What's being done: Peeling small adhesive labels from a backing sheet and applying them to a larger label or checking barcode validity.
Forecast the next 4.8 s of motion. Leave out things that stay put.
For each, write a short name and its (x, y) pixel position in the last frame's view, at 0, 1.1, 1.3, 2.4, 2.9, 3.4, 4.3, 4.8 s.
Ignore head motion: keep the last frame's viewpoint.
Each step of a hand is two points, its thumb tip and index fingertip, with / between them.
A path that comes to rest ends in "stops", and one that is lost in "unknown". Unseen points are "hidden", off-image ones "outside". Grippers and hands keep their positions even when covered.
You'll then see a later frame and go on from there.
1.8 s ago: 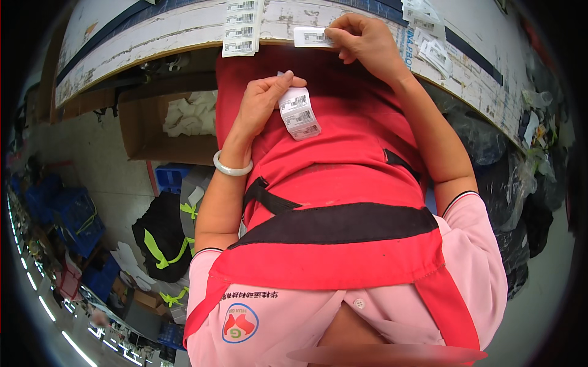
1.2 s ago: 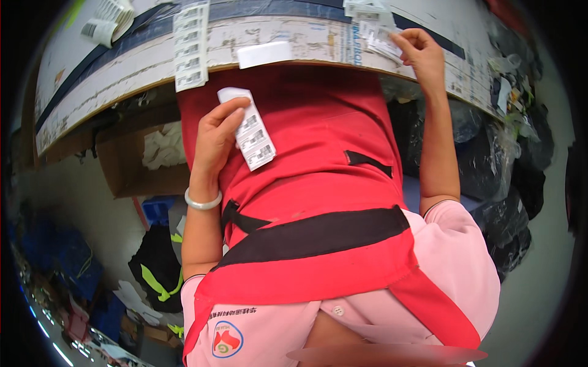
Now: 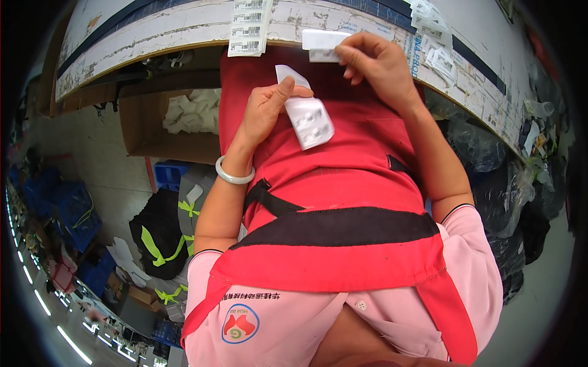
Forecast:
barcode label backing strip: (305, 112) (302, 111) (303, 111) (298, 108) (302, 95) (296, 90) (295, 73) (296, 70)
small barcode label: (324, 55) (325, 41) (324, 41) (445, 62) hidden hidden hidden hidden
small barcode label: (310, 119) (306, 122) (307, 121) (303, 119) (313, 105) (303, 92) (368, 46) (370, 47)
small barcode label: (315, 136) (310, 139) (311, 138) (306, 136) (319, 121) (311, 108) hidden hidden
left hand: (289, 79)/(308, 95) (296, 85)/(308, 95) (296, 85)/(308, 95) (299, 99)/(306, 88) (302, 86)/(311, 82) (309, 98)/(314, 96) (298, 74)/(291, 47) (301, 72)/(299, 48)
right hand: (343, 51)/(339, 53) (339, 35)/(339, 37) (339, 35)/(338, 37) (458, 65)/(459, 66) (328, 105)/(328, 102) (323, 89)/(323, 89) (352, 58)/(362, 20) (360, 61)/(369, 26)

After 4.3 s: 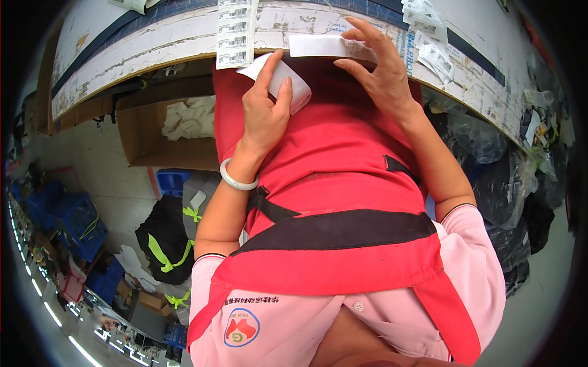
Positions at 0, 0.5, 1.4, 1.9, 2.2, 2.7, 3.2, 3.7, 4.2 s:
barcode label backing strip: (286, 81) (286, 77) (289, 78) (291, 79) (289, 80) (286, 82) (274, 94) stops
small barcode label: (358, 48) (361, 48) (360, 49) (351, 47) (342, 48) (300, 42) (287, 85) (284, 76) (287, 81)
left hand: (289, 81)/(280, 54) (292, 79)/(288, 54) (295, 78)/(291, 54) (296, 77)/(292, 52) (293, 78)/(289, 56) (290, 80)/(285, 57) (279, 93)/(276, 74) (276, 89)/(274, 72) (274, 89)/(273, 73)
right hand: (343, 61)/(351, 21) (352, 63)/(358, 27) (369, 46)/(384, 17) (369, 37)/(382, 11) (353, 53)/(370, 14) (319, 75)/(310, 45) (316, 84)/(302, 79) (315, 79)/(301, 71) (322, 88)/(305, 77)

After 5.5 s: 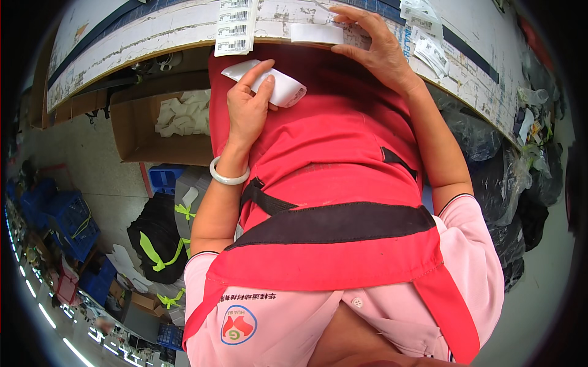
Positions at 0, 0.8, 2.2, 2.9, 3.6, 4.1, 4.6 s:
small barcode label: (325, 22) (296, 18) hidden (313, 30) (312, 31) (308, 31) (403, 31)
right hand: (339, 49)/(339, 7) (304, 42)/(297, 4) unknown

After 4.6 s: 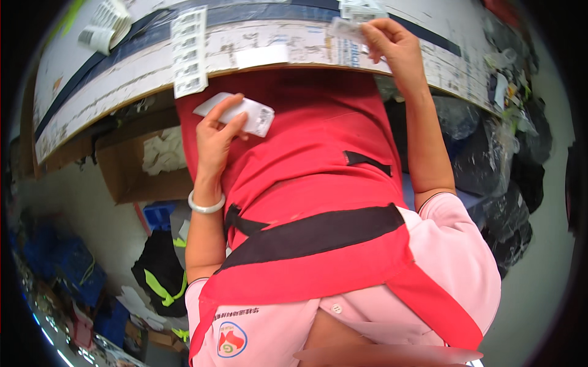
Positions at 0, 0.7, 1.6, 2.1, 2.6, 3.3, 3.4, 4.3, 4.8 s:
barcode label backing strip: (239, 113) (240, 103) (244, 111) (244, 112) (244, 112) (244, 112) (242, 112) (246, 113) (181, 141)
small barcode label: (262, 120) (264, 110) (262, 52) (262, 53) (259, 54) (257, 57) (257, 63) (272, 104) (401, 39)
left hand: (244, 115)/(241, 99) (255, 108)/(261, 99) (246, 105)/(260, 112) (248, 106)/(261, 111) (249, 107)/(261, 111) (247, 107)/(259, 110) (243, 107)/(256, 109) (256, 114)/(261, 110) (178, 138)/(180, 126)
right hand: (366, 29)/(362, 32) (275, 114)/(277, 117) (276, 44)/(275, 47) (272, 45)/(274, 47) (267, 46)/(270, 48) (272, 49)/(272, 53) (272, 53)/(272, 57) (281, 103)/(279, 100) (399, 41)/(404, 36)

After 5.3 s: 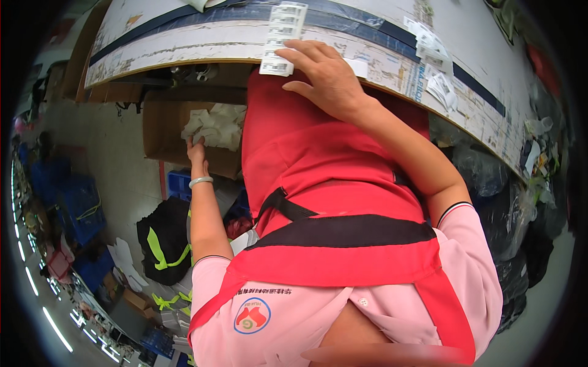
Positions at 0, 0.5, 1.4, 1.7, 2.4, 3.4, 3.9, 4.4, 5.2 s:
barcode label backing strip: (282, 39) (271, 36) (287, 120) (300, 120) (313, 124) (314, 118) (315, 118) (315, 119) (328, 118)
small barcode label: hidden hidden (285, 88) (304, 92) (319, 106) (339, 64) (338, 64) (336, 65) (443, 83)
small barcode label: hidden hidden hidden hidden hidden (319, 98) (319, 99) (319, 97) (333, 97)
small barcode label: hidden hidden hidden hidden hidden (315, 113) (316, 113) (316, 112) (327, 112)
left hand: (204, 135)/(195, 132) (234, 107)/(236, 100) (292, 94)/(299, 94) (311, 98)/(316, 97) (325, 111)/(326, 103) (309, 96)/(315, 98) (310, 96)/(315, 99) (310, 96)/(315, 96) (323, 95)/(329, 95)
right hand: (290, 80)/(287, 55) (287, 66)/(289, 62) (318, 97)/(315, 101) (327, 90)/(323, 96) (331, 112)/(325, 118) (353, 61)/(352, 65) (349, 61)/(351, 65) (346, 62)/(348, 66) (435, 89)/(446, 84)

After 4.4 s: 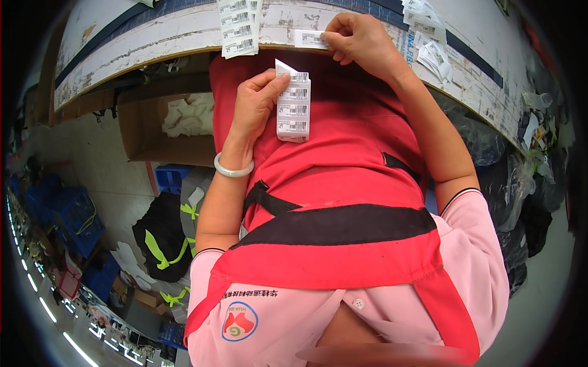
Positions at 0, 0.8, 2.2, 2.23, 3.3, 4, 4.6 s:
small barcode label: (313, 39) (438, 54) hidden hidden hidden hidden hidden
small barcode label: (297, 77) (311, 77) (317, 39) (317, 39) (381, 42) hidden hidden
small barcode label: (294, 94) (306, 94) (291, 92) (291, 92) (288, 95) (300, 89) (296, 90)
left hand: (285, 77)/(292, 76) (299, 76)/(306, 75) (276, 64)/(288, 76) (276, 65)/(288, 76) (271, 69)/(281, 72) (277, 59)/(289, 58) (307, 99)/(308, 86)
right hand: (324, 35)/(327, 39) (429, 60)/(441, 56) (332, 34)/(332, 36) (332, 34)/(332, 36) (401, 44)/(395, 46) (319, 99)/(316, 99) (318, 88)/(315, 89)

